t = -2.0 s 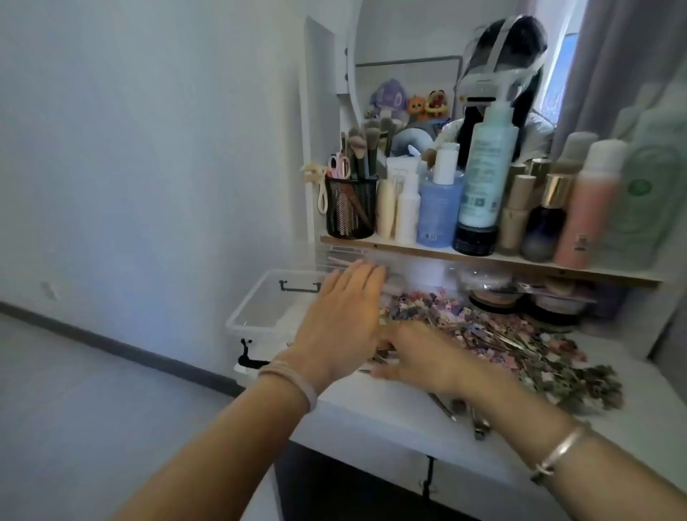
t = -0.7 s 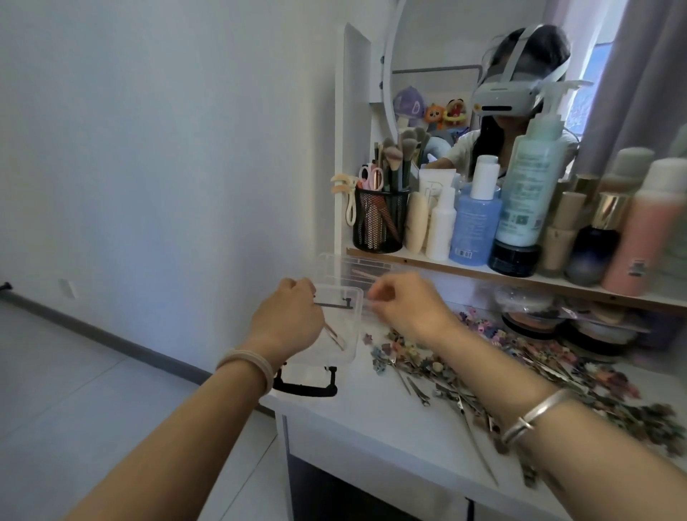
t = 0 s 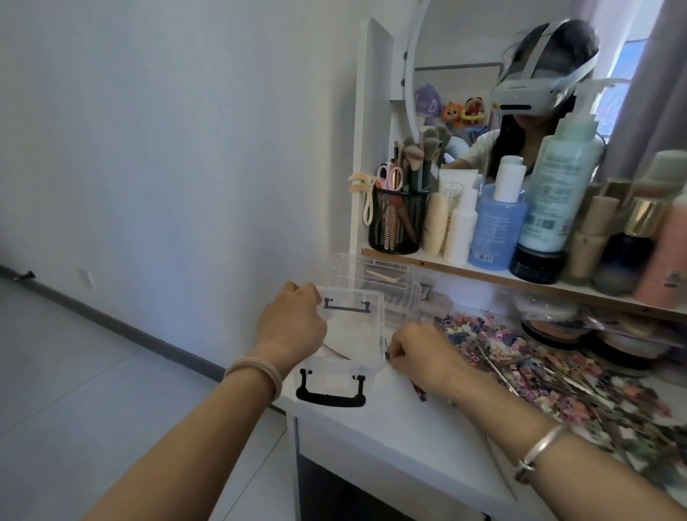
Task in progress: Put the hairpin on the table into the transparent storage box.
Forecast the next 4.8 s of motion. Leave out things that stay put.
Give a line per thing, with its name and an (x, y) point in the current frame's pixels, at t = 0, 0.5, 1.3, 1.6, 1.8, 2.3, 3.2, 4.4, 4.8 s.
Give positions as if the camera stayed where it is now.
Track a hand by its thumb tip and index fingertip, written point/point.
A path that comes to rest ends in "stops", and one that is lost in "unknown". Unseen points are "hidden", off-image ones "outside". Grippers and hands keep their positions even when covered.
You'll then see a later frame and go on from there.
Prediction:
transparent storage box with black latches: (341, 346) (345, 347) (342, 347) (341, 347) (343, 346) (356, 350) (382, 366) stops
silver alligator hair clip: (420, 392) (420, 392) (393, 366) (396, 359) (387, 284) hidden hidden hidden hidden
long silver hair clip: (498, 464) (498, 464) (498, 464) (498, 464) (498, 464) (498, 464) (498, 464) (408, 331) (389, 378)
left hand: (307, 310)/(316, 291) (305, 313)/(313, 296) (300, 314)/(314, 301) (300, 313)/(313, 302) (302, 312)/(316, 300) (309, 319)/(323, 305) (334, 332)/(346, 314) stops
right hand: (399, 351)/(391, 351) (393, 322)/(384, 316) (406, 365)/(410, 370) (406, 350)/(407, 360) (381, 285)/(384, 291) (411, 393)/(417, 399) (469, 398)/(452, 385) (391, 289)/(396, 279) (382, 293)/(382, 297)

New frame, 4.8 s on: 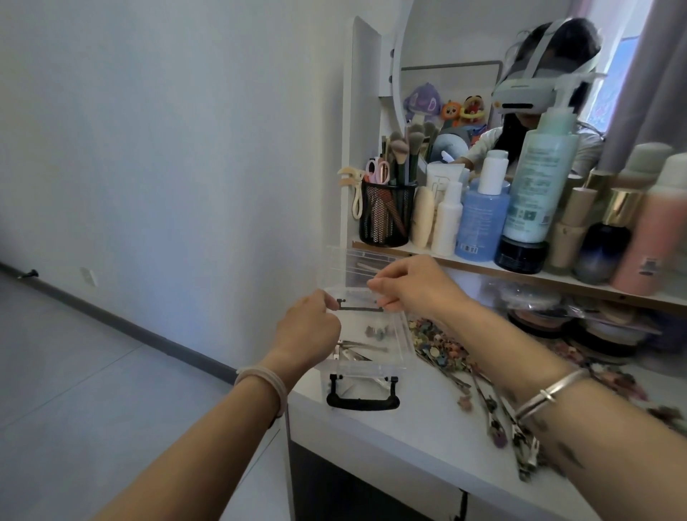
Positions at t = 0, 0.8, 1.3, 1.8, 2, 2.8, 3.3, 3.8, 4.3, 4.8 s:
transparent storage box with black latches: (363, 349) (356, 342) (362, 345) (374, 350) (375, 349) (332, 331) (332, 329) (342, 332) stops
short silver hair clip: (457, 384) (457, 384) (457, 384) (448, 381) (401, 325) hidden hidden hidden hidden hidden
orange mini flower clip: hidden hidden hidden hidden hidden hidden (382, 333) (400, 332) (347, 324) (347, 324)
left hand: (322, 314)/(336, 300) (310, 311)/(326, 298) (320, 312)/(334, 296) (331, 316)/(344, 301) (332, 315)/(345, 299) (292, 297)/(308, 287) (295, 296)/(309, 287) (302, 301)/(316, 290) (307, 297)/(321, 289) (308, 296)/(322, 287)
right hand: (367, 282)/(368, 285) (418, 352)/(402, 357) (366, 304)/(362, 298) (446, 366)/(438, 373) (397, 310)/(399, 310) (374, 329)/(360, 327) (391, 341)/(380, 345) (398, 320)/(390, 317) (395, 311)/(379, 302) (403, 335)/(391, 339)

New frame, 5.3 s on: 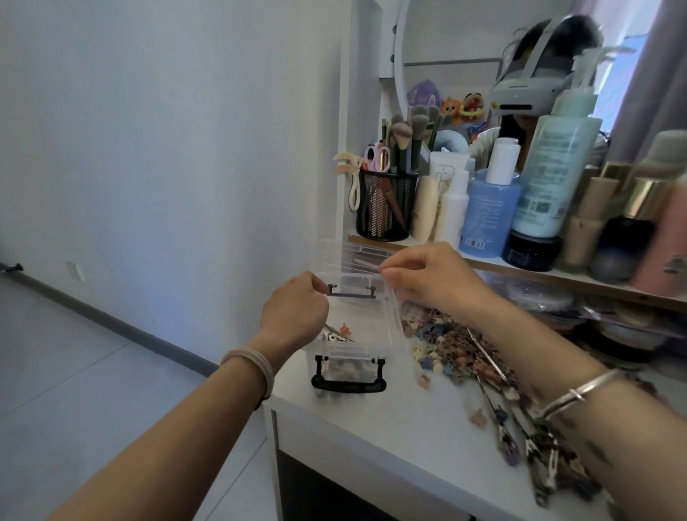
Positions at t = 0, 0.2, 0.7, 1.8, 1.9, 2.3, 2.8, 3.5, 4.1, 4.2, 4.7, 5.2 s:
pink mini flower clip: hidden hidden hidden hidden hidden hidden hidden hidden hidden (405, 338) (364, 304) hidden
right hand: (377, 271)/(370, 268) (407, 316)/(393, 314) (396, 328)/(391, 328) (410, 325)/(406, 329) (412, 325)/(404, 328) (381, 269)/(374, 265) (421, 327)/(410, 327) (378, 284)/(375, 285) (393, 348)/(394, 351) (399, 347)/(393, 351) (371, 275)/(364, 271) (411, 359)/(394, 353)

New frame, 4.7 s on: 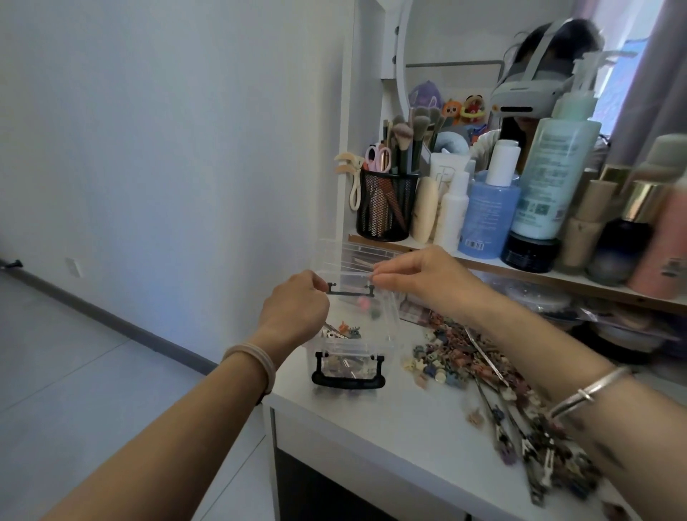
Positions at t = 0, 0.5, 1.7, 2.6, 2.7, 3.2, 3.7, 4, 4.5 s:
transparent storage box with black latches: (351, 331) (353, 333) (360, 336) (364, 335) (363, 336) (368, 336) (361, 336) stops
left hand: (313, 293)/(328, 283) (313, 293)/(330, 283) (320, 295)/(336, 285) stops
right hand: (371, 275)/(364, 271) (410, 359)/(393, 354) (410, 305)/(399, 298) (428, 337)/(413, 336) (428, 330)/(415, 332) (406, 280)/(398, 275) (399, 361)/(419, 374) (412, 366)/(403, 359) (416, 325)/(407, 318)

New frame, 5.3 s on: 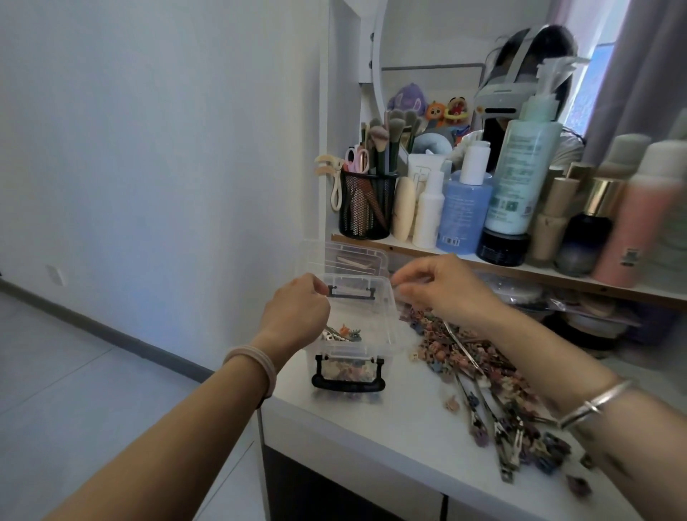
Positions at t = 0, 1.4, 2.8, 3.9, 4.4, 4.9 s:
transparent storage box with black latches: (351, 333) (357, 335) (362, 336) (372, 337) (373, 337) (360, 334)
gold-toned metal hair clip: hidden hidden hidden (442, 329) (391, 335) (346, 322)
left hand: (312, 294)/(327, 285) (316, 293)/(332, 285) (324, 295)/(339, 286) (333, 296)/(347, 287) (330, 296)/(345, 286) (319, 293)/(332, 282)
right hand: (393, 290)/(384, 285) (408, 330)/(399, 334) (424, 359)/(412, 360) (459, 333)/(451, 331) (385, 277)/(390, 279) (420, 340)/(411, 334)

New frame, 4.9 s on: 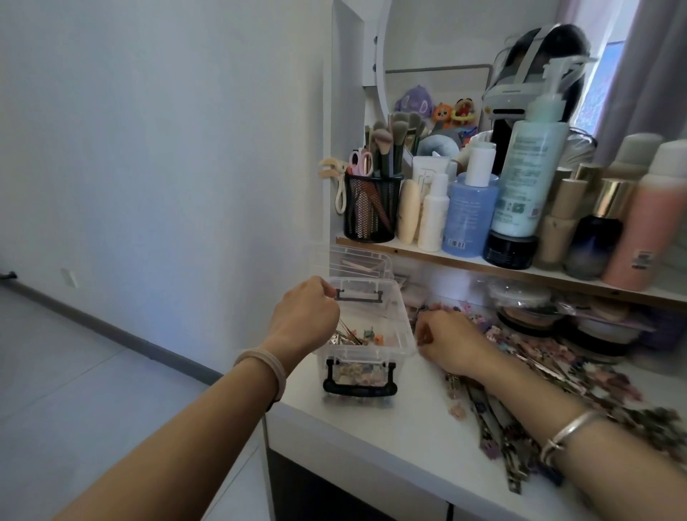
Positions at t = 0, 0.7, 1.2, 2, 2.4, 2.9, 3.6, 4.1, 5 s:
right hand: (423, 344)/(414, 338) (403, 346)/(399, 333) (407, 328)/(393, 328) (414, 333)/(403, 331) (407, 300)/(402, 299) (432, 340)/(411, 323) (409, 297)/(404, 292) (414, 322)/(411, 312) (397, 285)/(389, 281)

